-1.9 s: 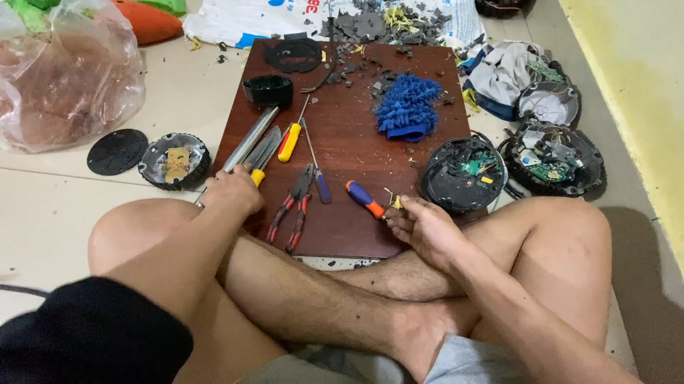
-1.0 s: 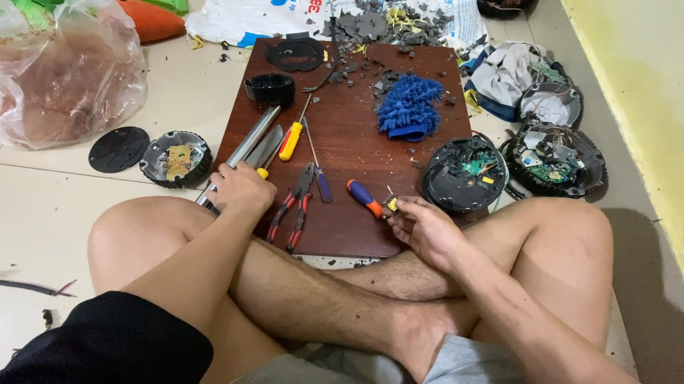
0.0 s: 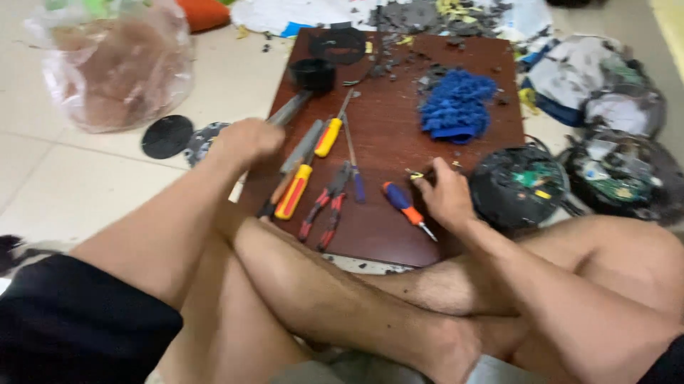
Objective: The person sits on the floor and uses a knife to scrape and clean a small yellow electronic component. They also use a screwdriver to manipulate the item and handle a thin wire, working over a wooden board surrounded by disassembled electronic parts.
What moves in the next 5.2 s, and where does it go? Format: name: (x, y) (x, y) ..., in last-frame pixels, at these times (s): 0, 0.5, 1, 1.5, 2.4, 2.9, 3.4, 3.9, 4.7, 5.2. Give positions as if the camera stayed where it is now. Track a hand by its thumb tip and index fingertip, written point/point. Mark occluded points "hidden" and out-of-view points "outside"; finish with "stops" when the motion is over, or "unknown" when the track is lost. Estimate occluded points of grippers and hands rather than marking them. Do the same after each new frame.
small yellow electronic component: (417, 177) (431, 173) (431, 173) (428, 171) (425, 190) (428, 188) (452, 195) (446, 201) (439, 210) (431, 214)
shiny metal tube: (273, 124) (401, 203) (427, 180) (406, 193) (414, 204) (403, 208) (373, 163) (318, 141) (313, 164) (313, 164)
left hand: (269, 139)/(264, 144) (388, 234)/(362, 245) (403, 220)/(377, 227) (390, 227)/(370, 240) (399, 238)/(373, 249) (391, 234)/(369, 249) (357, 178)/(338, 179) (307, 171)/(288, 160) (311, 183)/(296, 170) (336, 202)/(327, 188)
right hand: (417, 180)/(423, 172) (432, 191)/(439, 176) (448, 200)/(451, 198) (426, 176)/(434, 177) (437, 204)/(449, 177) (431, 189)/(440, 191) (455, 192)/(451, 199) (449, 198)/(448, 194) (433, 205)/(438, 208) (434, 210)/(434, 207)

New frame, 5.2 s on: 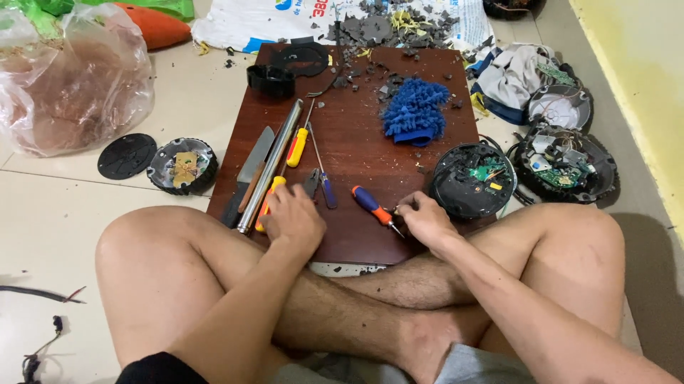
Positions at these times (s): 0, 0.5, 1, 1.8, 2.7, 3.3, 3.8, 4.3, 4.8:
small yellow electronic component: (398, 212) (409, 197) (408, 198) (408, 201) (408, 147) (403, 158) (409, 192) (420, 203) (409, 218)
red and black pliers: (305, 203) (326, 202) (367, 222) (382, 228) (394, 189) (390, 198) (381, 220) (377, 220) (378, 227)
left hand: (306, 207)/(296, 194) (316, 209)/(308, 202) (349, 244)/(353, 208) (369, 252)/(363, 215) (411, 220)/(390, 201) (408, 233)/(393, 211) (375, 239)/(369, 228) (368, 235)/(358, 216) (362, 243)/(362, 231)
right hand: (400, 208)/(400, 206) (414, 201)/(410, 190) (414, 203)/(411, 190) (413, 204)/(411, 194) (355, 271)/(355, 211) (371, 274)/(376, 230) (399, 203)/(403, 181) (416, 206)/(418, 198) (406, 221)/(409, 214)

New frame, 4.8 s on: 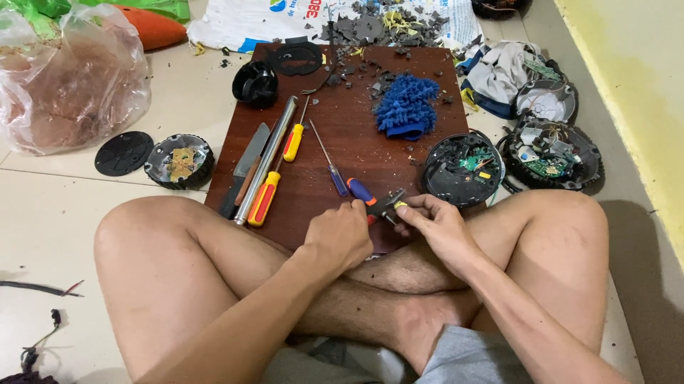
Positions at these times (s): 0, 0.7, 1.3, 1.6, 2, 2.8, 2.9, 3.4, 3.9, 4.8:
small yellow electronic component: (400, 206) (409, 199) (391, 207) (386, 209) (385, 205) (413, 195) (416, 195) (420, 198) (420, 198) (408, 207)
shiny metal tube: (267, 159) (267, 159) (267, 159) (267, 159) (267, 159) (274, 146) (275, 148) (277, 162) stops
red and black pliers: (371, 218) (352, 188) (309, 194) stops
wooden-handled knife: (250, 175) (250, 175) (250, 175) (250, 175) (250, 175) (250, 175) (250, 175) (267, 162) (260, 166) (367, 280)
left hand: (354, 230)/(355, 220) (363, 198)/(348, 192) (391, 223)/(391, 200) (393, 221)/(389, 204) (388, 219)/(384, 202) (276, 177)/(255, 178) (270, 175)/(245, 175) (272, 180)/(257, 173) (256, 173)/(255, 184) (378, 236)/(387, 258)
right hand: (397, 209)/(400, 203) (408, 202)/(408, 190) (396, 203)/(399, 200) (401, 202)/(401, 203) (389, 204)/(386, 211) (416, 193)/(412, 190) (419, 194)/(416, 190) (423, 197)/(418, 192) (426, 196)/(418, 195) (415, 205)/(412, 208)

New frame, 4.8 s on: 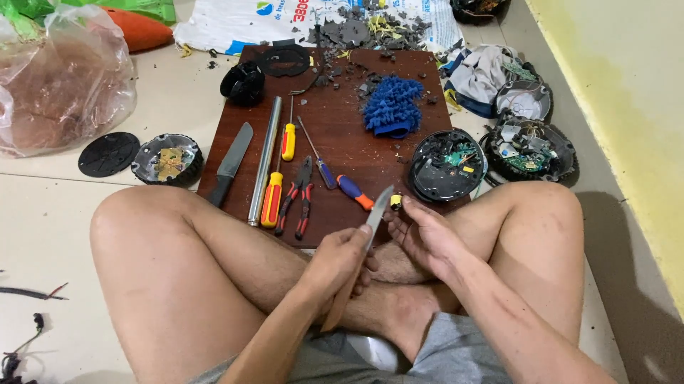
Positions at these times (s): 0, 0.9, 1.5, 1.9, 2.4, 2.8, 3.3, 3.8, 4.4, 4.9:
small yellow electronic component: (395, 201) (391, 204) (388, 205) (389, 207) (389, 209) (382, 218) (389, 211) stops
wooden-handled knife: (358, 256) (352, 267) (345, 273) (343, 275) (349, 276) (362, 276) (350, 281) (360, 281) (346, 279) (348, 279)
left hand: (368, 227)/(376, 249) (372, 242)/(375, 250) (370, 240)/(376, 249) (369, 235)/(377, 246) (373, 236)/(381, 250) (371, 229)/(380, 239) (374, 237)/(381, 253) stops
right hand: (402, 198)/(400, 201) (396, 200)/(392, 197) (395, 199)/(395, 202) (395, 199)/(395, 205) (395, 202)/(395, 212) (385, 212)/(382, 215) (396, 203)/(391, 210) (390, 205)/(385, 212) (395, 204)/(390, 210) (395, 206)/(391, 213)

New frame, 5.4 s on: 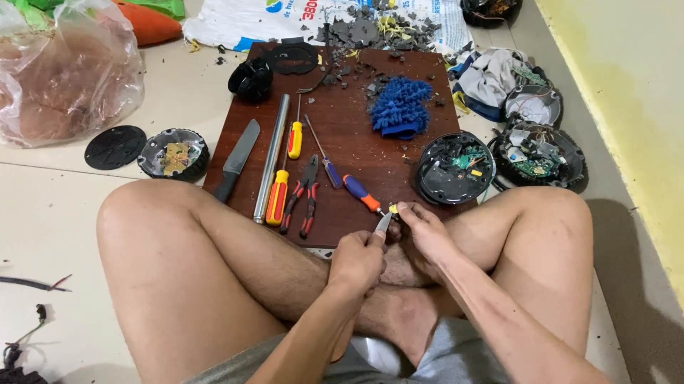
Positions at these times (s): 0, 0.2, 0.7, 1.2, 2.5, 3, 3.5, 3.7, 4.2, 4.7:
wooden-handled knife: (361, 279) (363, 277) (365, 279) (361, 276) (332, 251) (329, 256) (337, 253) (336, 254) (347, 252) (342, 257)
left hand: (377, 231)/(386, 251) (379, 234)/(379, 246) (378, 231)/(378, 240) (378, 232)/(378, 243) (366, 210)/(373, 228) (376, 227)/(379, 223) (380, 228)/(378, 210) (375, 229)/(378, 211) (377, 220)/(380, 212) (379, 225)/(369, 216)
right hand: (398, 203)/(396, 212) (400, 204)/(400, 213) (393, 206)/(390, 214) (394, 206)/(392, 213) (403, 206)/(402, 211) (397, 215)/(391, 211) (387, 218)/(379, 212) (383, 220)/(376, 218) (378, 223)/(367, 218) (381, 217)/(376, 208)

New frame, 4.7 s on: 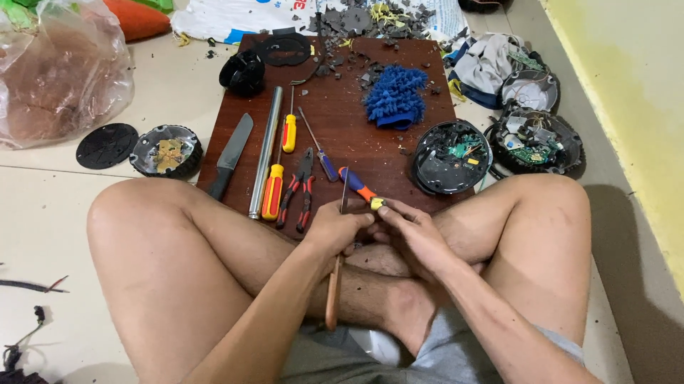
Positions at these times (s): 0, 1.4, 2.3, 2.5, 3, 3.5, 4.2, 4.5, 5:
small yellow electronic component: (376, 203) (370, 223) (366, 217) (360, 215) (383, 201) (379, 208) (380, 209) (378, 209) (371, 212)
wooden-handled knife: (339, 251) (342, 256) (342, 253) (341, 253) (339, 262) (341, 270) (342, 269) (338, 272) (334, 266)
left hand: (375, 217)/(365, 208) (367, 218)/(363, 222) (366, 208)/(364, 212) (357, 207)/(353, 212) (352, 186)/(364, 218) (373, 221)/(377, 242) (374, 221)/(377, 240) (369, 217)/(375, 236) (361, 215)/(356, 220)
right hand: (376, 209)/(371, 200) (379, 219)/(376, 223) (389, 206)/(386, 208) (381, 208)/(378, 195) (380, 208)/(380, 194) (378, 216)/(376, 198) (381, 216)/(377, 204) (375, 216)/(372, 204) (370, 218)/(368, 207)

